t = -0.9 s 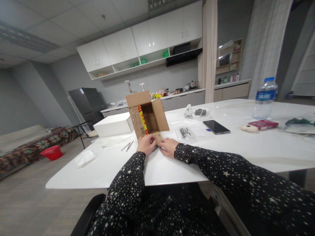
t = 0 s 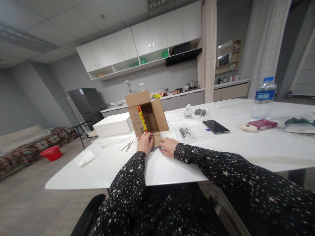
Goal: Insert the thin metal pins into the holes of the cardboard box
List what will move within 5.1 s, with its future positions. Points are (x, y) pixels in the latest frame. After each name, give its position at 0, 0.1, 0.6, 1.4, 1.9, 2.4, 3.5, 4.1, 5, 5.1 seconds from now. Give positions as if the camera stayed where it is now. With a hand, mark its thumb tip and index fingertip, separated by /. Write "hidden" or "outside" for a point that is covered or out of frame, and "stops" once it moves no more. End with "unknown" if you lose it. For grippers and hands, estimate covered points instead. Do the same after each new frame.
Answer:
thin metal pin: hidden hidden hidden hidden hidden hidden (153, 135) (151, 135) (138, 131) (137, 131)
left hand: (152, 138)/(154, 137) (153, 137)/(154, 137) (153, 136)/(154, 136) (153, 136)/(154, 136) (155, 137)/(154, 136) (153, 135)/(154, 134) (155, 135)/(153, 136) (154, 136)/(152, 139) (141, 130)/(139, 134) (140, 131)/(138, 134)

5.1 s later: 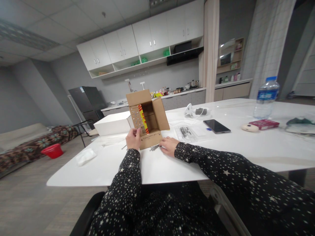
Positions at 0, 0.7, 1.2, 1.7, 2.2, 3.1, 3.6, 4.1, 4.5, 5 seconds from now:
left hand: (140, 129)/(139, 133) (142, 130)/(141, 134) (142, 131)/(141, 134) (144, 132)/(142, 135) (145, 133)/(143, 135) (149, 137)/(147, 138) (155, 142)/(155, 142) (157, 144)/(156, 145) stops

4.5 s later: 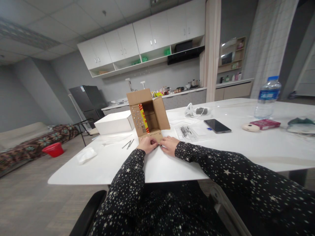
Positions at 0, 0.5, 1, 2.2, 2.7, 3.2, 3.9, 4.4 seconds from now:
thin metal pin: hidden (157, 144) (153, 135) (138, 128) (139, 129) (140, 130) (141, 132) hidden
left hand: (157, 144)/(156, 145) (157, 143)/(156, 145) (153, 137)/(153, 138) (140, 129)/(140, 127) (141, 130)/(142, 129) (142, 131)/(143, 131) (143, 133)/(144, 132) (145, 134)/(145, 134)

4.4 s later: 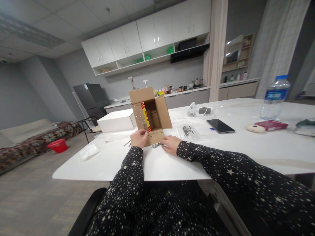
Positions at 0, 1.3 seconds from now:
left hand: (147, 132)/(147, 132) (153, 139)/(153, 139)

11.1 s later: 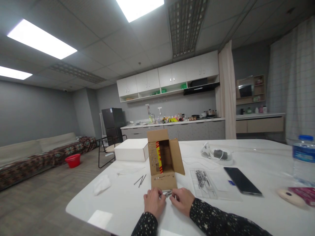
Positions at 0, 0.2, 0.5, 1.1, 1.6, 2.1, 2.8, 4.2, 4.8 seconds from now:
thin metal pin: hidden hidden (160, 190) (154, 185) (155, 183) (156, 175) (154, 176) (156, 177) (157, 177)
left hand: (161, 194)/(161, 195) (160, 193)/(161, 195) (158, 189)/(160, 191) (156, 185)/(155, 184) (155, 184)/(156, 182) (156, 176)/(157, 173) (156, 177)/(156, 176) (158, 178)/(158, 177) (158, 178)/(159, 178)

